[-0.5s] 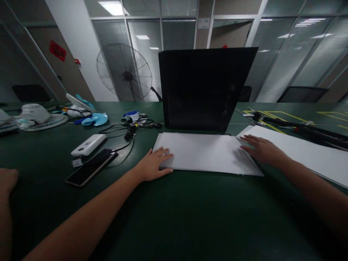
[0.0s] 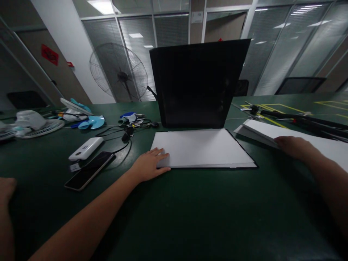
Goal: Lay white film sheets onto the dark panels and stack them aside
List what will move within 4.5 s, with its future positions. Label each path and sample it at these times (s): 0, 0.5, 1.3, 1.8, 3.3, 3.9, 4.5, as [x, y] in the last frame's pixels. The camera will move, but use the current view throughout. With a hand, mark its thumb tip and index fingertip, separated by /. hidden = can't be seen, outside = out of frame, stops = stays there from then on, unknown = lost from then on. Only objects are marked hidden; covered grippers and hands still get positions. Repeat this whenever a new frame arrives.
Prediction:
opaque white film sheet: [299, 141] [281, 145] [236, 153] [221, 151] [192, 149] [188, 150] [188, 150]
translucent white film sheet: hidden hidden [290, 142] [290, 142] [295, 142] [295, 143] [215, 148]
left hand: [170, 169]/[169, 154] [170, 169]/[169, 154] [169, 165]/[167, 147] [170, 166]/[171, 149] [156, 154]/[153, 152] [157, 156]/[153, 151] [168, 166]/[172, 148]

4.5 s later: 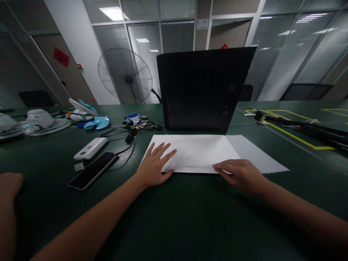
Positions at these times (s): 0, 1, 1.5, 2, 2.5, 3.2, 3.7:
translucent white film sheet: [220, 154] [192, 152] stops
left hand: [171, 170]/[176, 151] [150, 161]/[150, 161] [155, 163]/[154, 152] [155, 164]/[155, 153] [156, 163]/[157, 154] stops
right hand: [221, 173]/[212, 169] [231, 165]/[223, 164] [230, 173]/[221, 165] [229, 176]/[219, 155] [232, 173]/[222, 156] [233, 176]/[222, 155] [234, 173]/[222, 169]

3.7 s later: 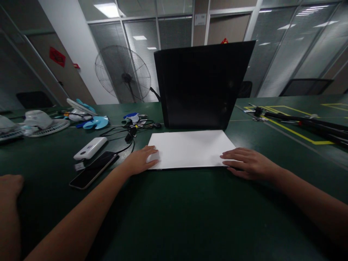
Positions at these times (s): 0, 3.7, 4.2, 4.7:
dark flat panel: hidden [272, 148] [241, 171] [205, 169]
left hand: [159, 161]/[158, 152] [239, 132]/[261, 125] [198, 159]/[205, 159] [188, 211]/[192, 185]

